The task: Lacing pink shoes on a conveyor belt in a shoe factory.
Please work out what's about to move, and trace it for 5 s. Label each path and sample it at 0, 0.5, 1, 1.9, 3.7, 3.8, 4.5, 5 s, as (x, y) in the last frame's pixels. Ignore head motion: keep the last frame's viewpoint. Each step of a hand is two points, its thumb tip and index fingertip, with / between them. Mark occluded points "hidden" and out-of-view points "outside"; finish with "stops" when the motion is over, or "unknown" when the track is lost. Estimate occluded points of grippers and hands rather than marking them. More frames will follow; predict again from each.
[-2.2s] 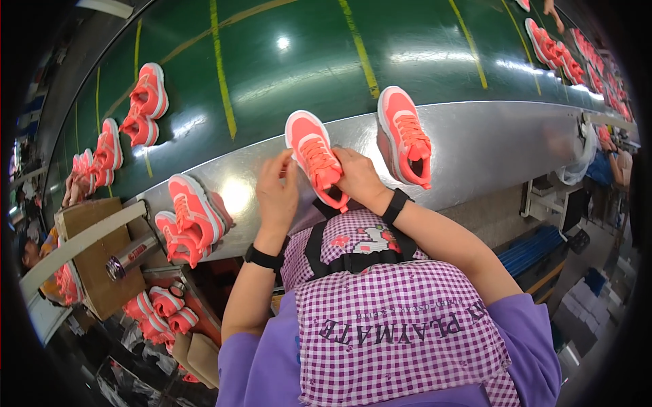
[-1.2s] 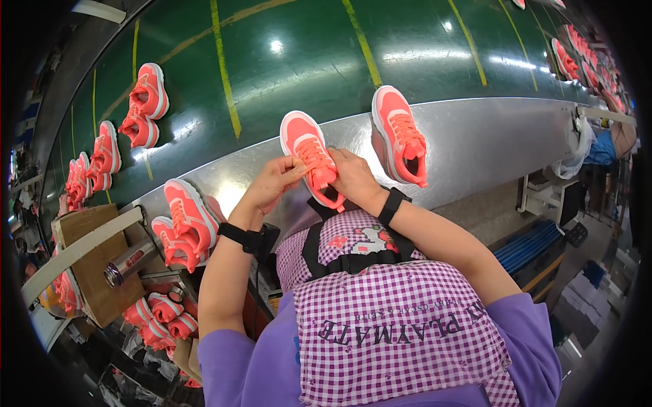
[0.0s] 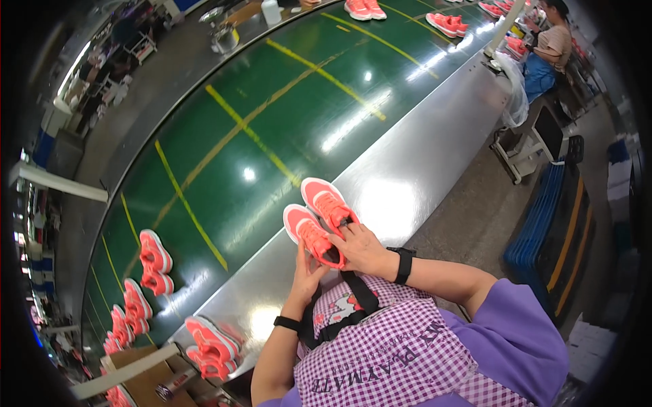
pink sneaker with white sole: (313, 236) (331, 205) (288, 81) (276, 109) stops
pink sneaker with white sole: (330, 207) (345, 185) (306, 75) (297, 89) stops
pink sneaker with white sole: (155, 279) (155, 279) (155, 279) (155, 279) (247, 273) (250, 270) (261, 268) (264, 269)
pink sneaker with white sole: (154, 251) (154, 251) (154, 251) (154, 251) (271, 250) (273, 250) (289, 254) (297, 240)
left hand: (330, 267)/(303, 235) (316, 248)/(296, 233) (319, 267)/(292, 256) (317, 247)/(302, 234) (291, 285)/(286, 270) (293, 285)/(288, 269) (309, 271)/(306, 264) (300, 296)/(284, 287)
right hand: (341, 265)/(330, 236) (350, 252)/(352, 233) (299, 129)/(301, 116) (351, 246)/(337, 226) (292, 263)/(285, 232) (295, 258)/(289, 229) (313, 260)/(300, 239) (312, 248)/(302, 223)

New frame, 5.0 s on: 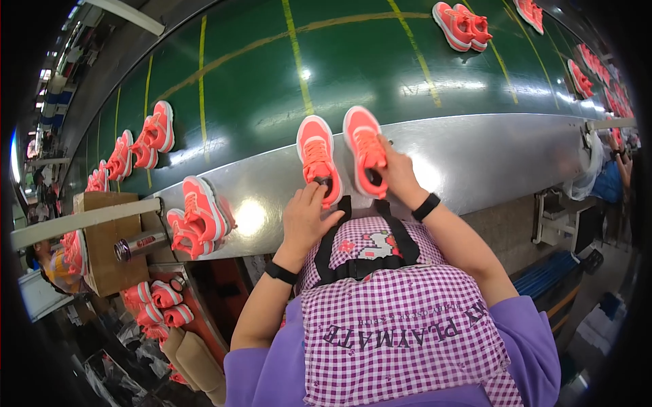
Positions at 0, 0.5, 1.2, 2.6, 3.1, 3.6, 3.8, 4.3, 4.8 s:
left hand: (339, 209)/(329, 190) (324, 179)/(316, 166) (311, 171)/(316, 160) (330, 182)/(329, 183) (327, 171)/(326, 165) (329, 168)/(323, 171) (331, 167)/(325, 174) (313, 169)/(313, 165) (315, 177)/(318, 178)
right hand: (374, 166)/(379, 136) (331, 184)/(333, 152) (332, 176)/(337, 164) (337, 187)/(337, 163) (338, 186)/(339, 161) (338, 187)/(338, 163) (336, 188)/(338, 163) (335, 188)/(336, 160) (339, 184)/(338, 156)

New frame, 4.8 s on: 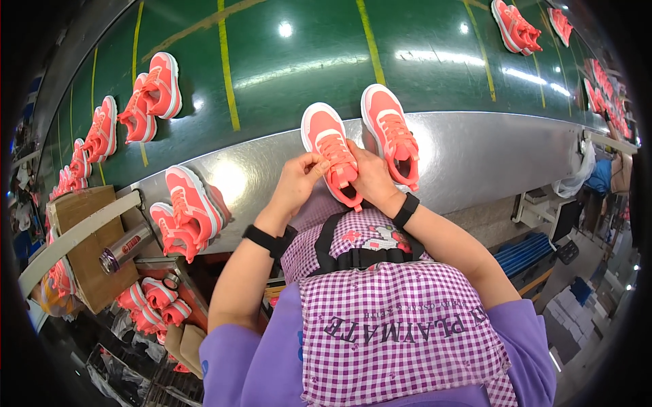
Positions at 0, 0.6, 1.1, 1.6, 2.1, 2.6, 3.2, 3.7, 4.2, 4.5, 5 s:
left hand: (327, 164)/(329, 165) (338, 162)/(339, 153) (341, 161)/(337, 160) (338, 163)/(334, 165) (326, 174)/(327, 154) (323, 173)/(322, 161) (319, 167)/(313, 149) (320, 156)/(317, 153) (321, 163)/(317, 168) (322, 167)/(318, 173) (339, 177)/(339, 155)
right hand: (349, 170)/(350, 140) (346, 172)/(348, 142) (343, 176)/(347, 145) (341, 181)/(346, 148) (344, 175)/(345, 144) (347, 172)/(347, 145) (342, 171)/(345, 140) (346, 173)/(347, 140) (349, 179)/(346, 145) (348, 181)/(344, 146) (347, 174)/(343, 145)

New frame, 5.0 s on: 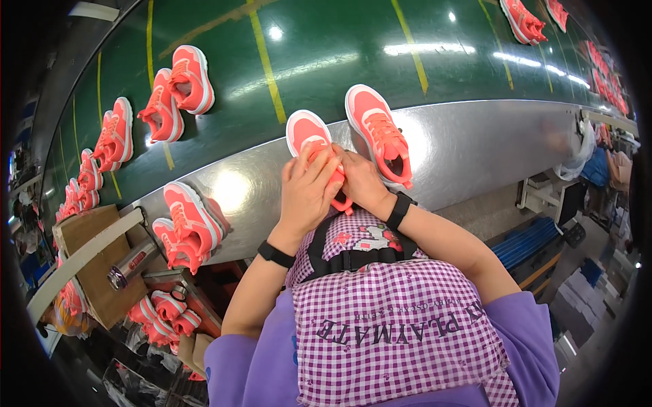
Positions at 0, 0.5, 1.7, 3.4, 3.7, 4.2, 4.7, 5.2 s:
pink sneaker with white sole: (317, 157) (319, 161) (316, 179) (324, 165) (325, 162) (329, 164) (338, 158) outside
pink sneaker with white sole: (378, 134) (378, 134) (378, 134) (378, 134) (367, 130) (361, 130) (368, 123) outside
left hand: (332, 177)/(330, 156) (305, 169)/(302, 153) (319, 187)/(312, 178) (306, 187)/(296, 158) (331, 187)/(303, 154) (327, 181)/(314, 162) (316, 191)/(304, 180) (289, 191)/(282, 178)
right hand: (341, 174)/(335, 146) (338, 169)/(335, 144) (343, 181)/(335, 154) (338, 171)/(338, 158) (370, 191)/(365, 174) (349, 200)/(349, 178) (358, 191)/(364, 170) (376, 21)/outside

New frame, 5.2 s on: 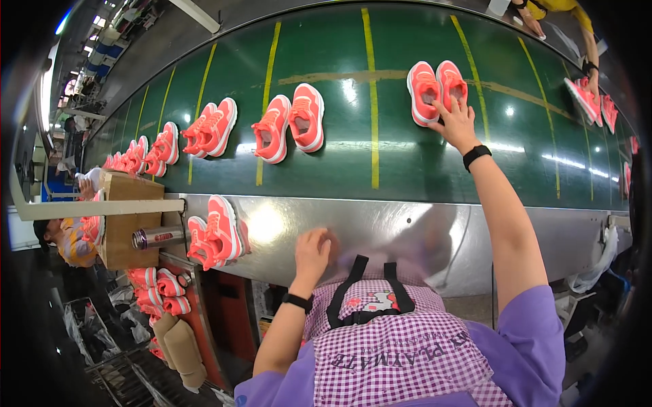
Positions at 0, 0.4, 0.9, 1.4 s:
pink sneaker with white sole: (272, 129) (272, 123) (319, 186) (344, 216)
pink sneaker with white sole: (307, 118) (307, 118) (353, 187) (380, 223)
left hand: (325, 243)/(323, 230) (286, 160)/(288, 131) (353, 230)/(346, 214) (379, 251)/(380, 237)
right hand: (432, 124)/(435, 105) (411, 238)/(410, 230) (382, 229)/(395, 202) (384, 239)/(393, 211)

